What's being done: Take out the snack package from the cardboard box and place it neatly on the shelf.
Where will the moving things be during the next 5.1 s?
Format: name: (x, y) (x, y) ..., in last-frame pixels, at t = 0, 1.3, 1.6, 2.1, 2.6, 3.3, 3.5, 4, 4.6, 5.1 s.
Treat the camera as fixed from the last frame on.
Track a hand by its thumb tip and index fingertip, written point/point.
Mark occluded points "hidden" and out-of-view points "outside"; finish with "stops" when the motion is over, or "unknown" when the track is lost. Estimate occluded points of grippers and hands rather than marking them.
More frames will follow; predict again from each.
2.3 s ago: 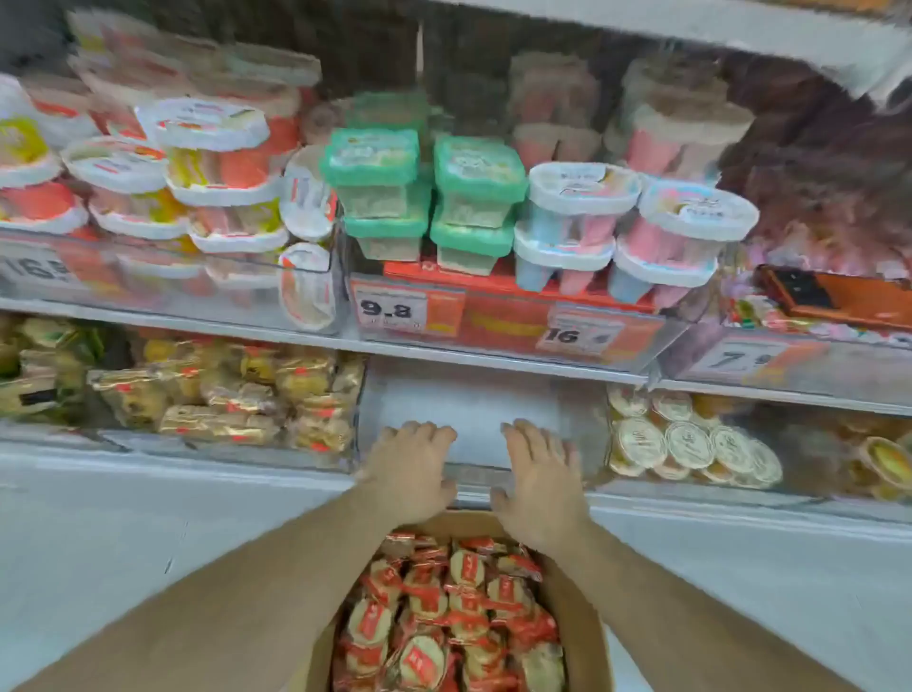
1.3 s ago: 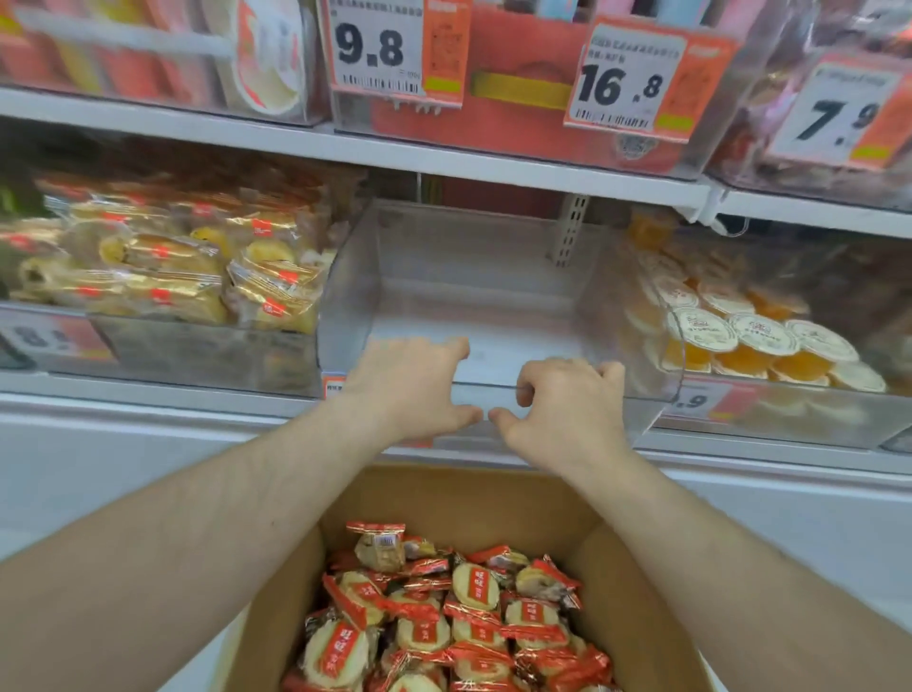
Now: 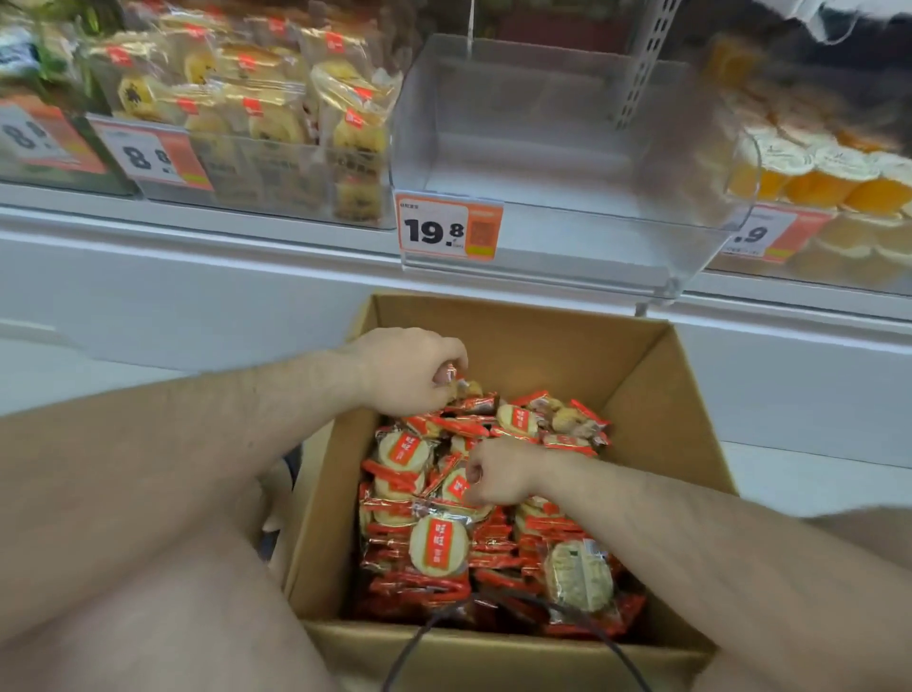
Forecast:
red-trimmed rice cracker pack: (447, 380) (427, 349) (441, 330) (487, 264) hidden hidden hidden hidden hidden hidden
red-trimmed rice cracker pack: (460, 487) (494, 470) (505, 331) (509, 279) (517, 104) (469, 135) (465, 139) stops
left hand: (452, 387)/(467, 365) (429, 326)/(432, 318) (452, 291)/(470, 275) (514, 243)/(505, 228) (413, 152)/(398, 116) (396, 158)/(398, 115) (398, 157)/(398, 114) (402, 150)/(393, 108) (491, 311)/(495, 304) (454, 369)/(456, 368)
right hand: (461, 497)/(482, 492) (491, 471)/(505, 458) (503, 336)/(494, 333) (509, 268)/(501, 277) (505, 104)/(525, 103) (458, 132)/(488, 132) (459, 139)/(485, 142) (458, 128)/(477, 138) (509, 226)/(511, 239) (478, 435)/(487, 413)

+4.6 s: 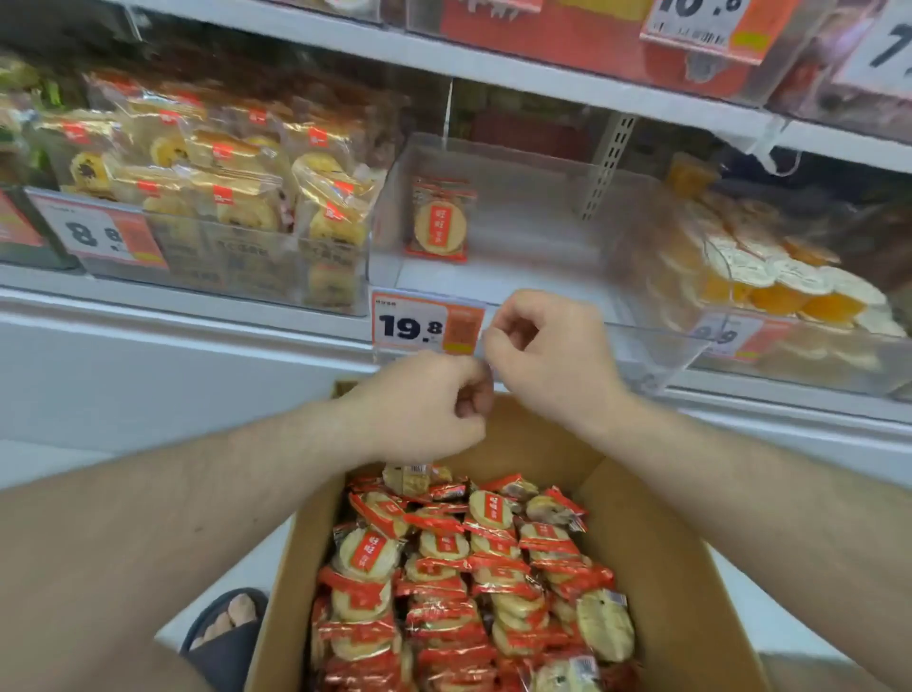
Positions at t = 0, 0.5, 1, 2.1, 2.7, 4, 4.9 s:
red-trimmed rice cracker pack: (382, 514) (382, 514) (419, 477) (402, 480) (472, 437) hidden hidden
red-trimmed rice cracker pack: (490, 509) (490, 509) (472, 503) (490, 450) (475, 400) (446, 224) (435, 234)
left hand: (474, 419)/(479, 416) (428, 473)/(430, 471) (424, 459)/(420, 445) (418, 429)/(427, 450) (460, 423)/(470, 363) (389, 275)/(379, 262) (406, 259)/(385, 260)
right hand: (493, 333)/(496, 347) (450, 535)/(460, 507) (448, 498)/(446, 478) (525, 467)/(504, 445) (546, 422)/(536, 371) (444, 222)/(473, 221) (475, 223)/(492, 227)

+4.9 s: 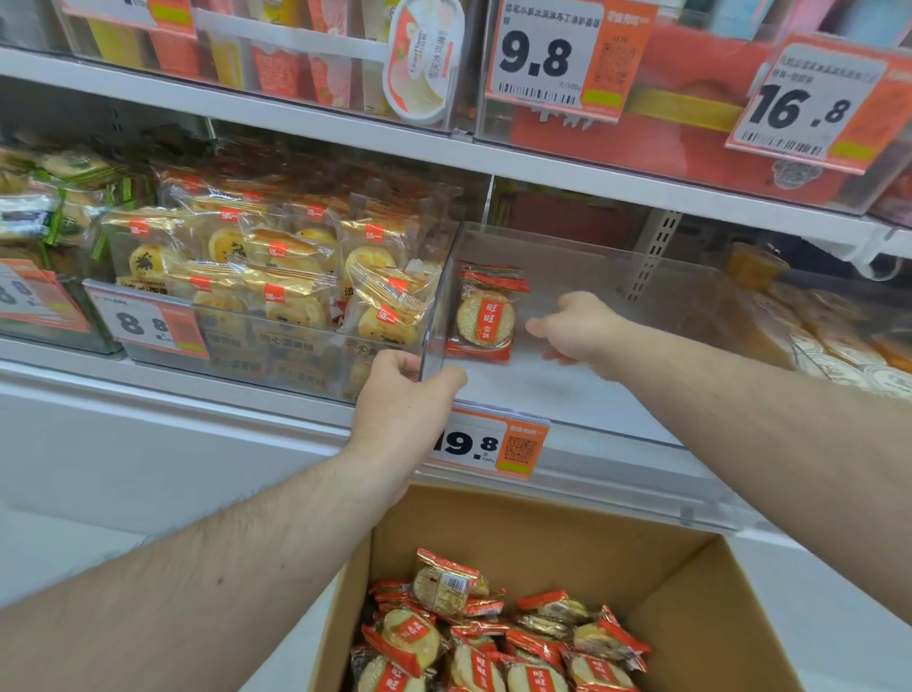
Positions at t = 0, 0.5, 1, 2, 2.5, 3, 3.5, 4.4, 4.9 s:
clear plastic bin: (584, 371) (589, 368) (604, 395) (597, 390) stops
red-trimmed rice cracker pack: hidden outside outside outside outside outside (548, 649) (616, 392) hidden
red-trimmed rice cracker pack: outside outside outside outside outside outside (631, 638) (647, 398) (486, 346)
left hand: (461, 368)/(437, 365) (481, 346)/(431, 353) (476, 394)/(445, 403) outside (519, 688)/(541, 663) outside/(550, 645) (583, 550)/(585, 558) (520, 362)/(466, 299) (428, 357)/(425, 327)
right hand: (528, 320)/(544, 321) (605, 426)/(609, 438) (622, 479)/(617, 494) outside outside outside outside/(652, 614) (660, 410)/(657, 412) (485, 349)/(502, 341)

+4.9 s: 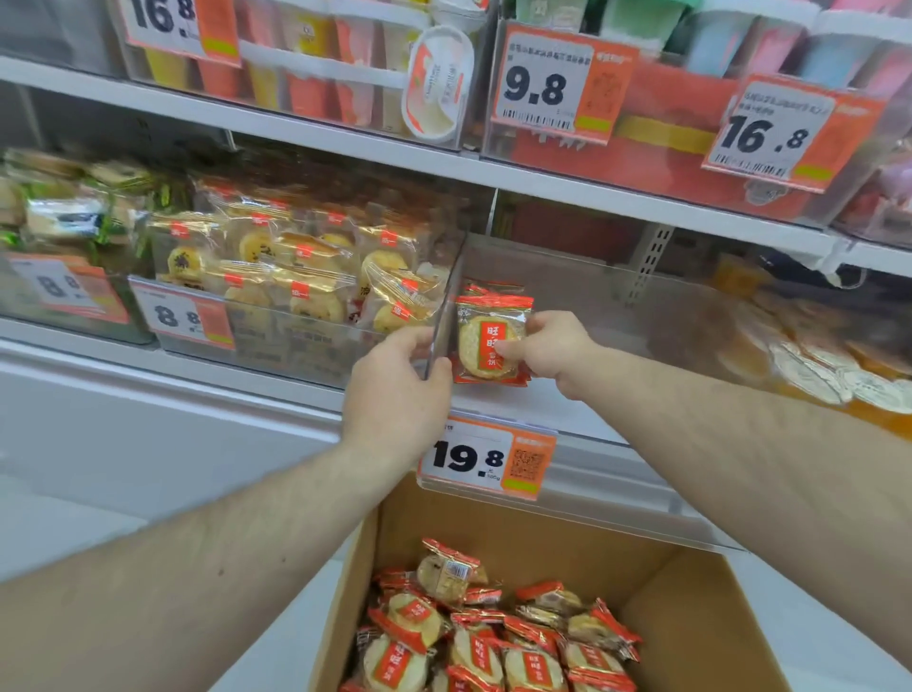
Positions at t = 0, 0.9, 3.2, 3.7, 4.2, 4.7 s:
red-trimmed rice cracker pack: hidden (469, 669) hidden (469, 641) (492, 657) (507, 645)
red-trimmed rice cracker pack: hidden (587, 674) (592, 668) (600, 657) (563, 673) (555, 649)
left hand: (439, 349)/(436, 323) (469, 349)/(427, 302) unknown
right hand: (489, 347)/(505, 340) (496, 361)/(511, 352) (577, 678)/(597, 656) (617, 688)/(622, 652) outside/(595, 670) (581, 654)/(580, 557)

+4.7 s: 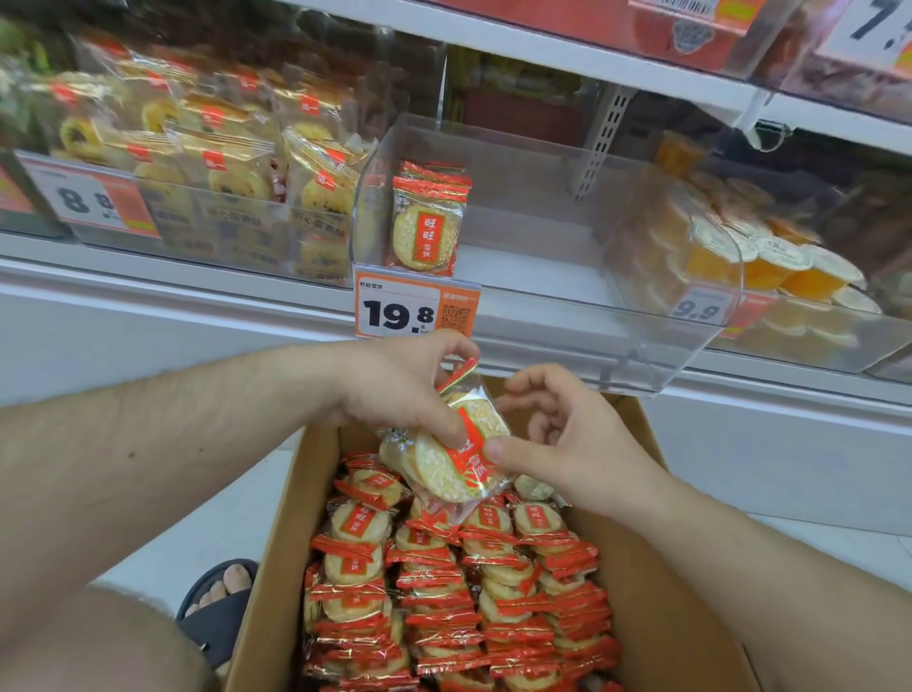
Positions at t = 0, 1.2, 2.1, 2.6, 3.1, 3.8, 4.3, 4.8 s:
red-trimmed rice cracker pack: (463, 447) (422, 238) (423, 251) stops
red-trimmed rice cracker pack: hidden (427, 508) (427, 508) (427, 508) (429, 507) (388, 468) (381, 467) (401, 458)
red-trimmed rice cracker pack: hidden hidden hidden hidden hidden (432, 511) (420, 522) (466, 445)
left hand: (468, 443)/(488, 357) (368, 224)/(371, 204) (389, 214)/(344, 164) (450, 422)/(454, 426) (403, 486)/(415, 482) (389, 450)/(413, 424) (380, 455)/(409, 430) (421, 392)/(429, 414)
right hand: (487, 453)/(498, 393) (426, 245)/(443, 232) (427, 251)/(460, 241) (475, 367)/(487, 375) (475, 552)/(477, 525) (452, 484)/(449, 467) (444, 543)/(428, 529) (501, 485)/(487, 435)

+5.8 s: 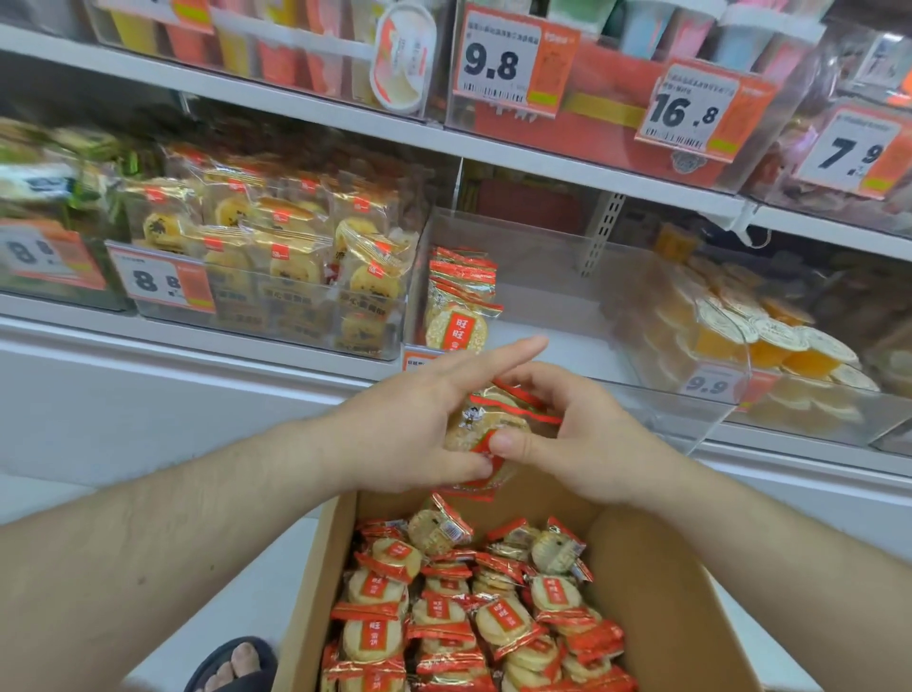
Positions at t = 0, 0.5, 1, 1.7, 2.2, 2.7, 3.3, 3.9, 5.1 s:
red-trimmed rice cracker pack: (489, 435) (480, 316) (452, 330) stops
red-trimmed rice cracker pack: (439, 528) (439, 528) (439, 528) (439, 528) (439, 528) (439, 528) (448, 530) (457, 532) (478, 533)
red-trimmed rice cracker pack: (503, 621) (503, 621) (503, 621) (503, 621) (503, 621) (503, 621) (503, 621) (515, 602) (557, 557)
left hand: (497, 462)/(551, 328) (433, 315)/(402, 279) (413, 317)/(424, 289) (419, 310)/(426, 290) (419, 309)/(425, 287) (438, 317)/(429, 298) (466, 525)/(478, 530) (456, 556)/(469, 518) (454, 558)/(491, 481)
right hand: (480, 441)/(484, 380) (486, 303)/(493, 300) (448, 322)/(459, 285) (443, 373)/(462, 374) (444, 360)/(458, 359) (480, 352)/(501, 336) (505, 530)/(506, 532) (505, 606)/(518, 596) (561, 573)/(549, 552)

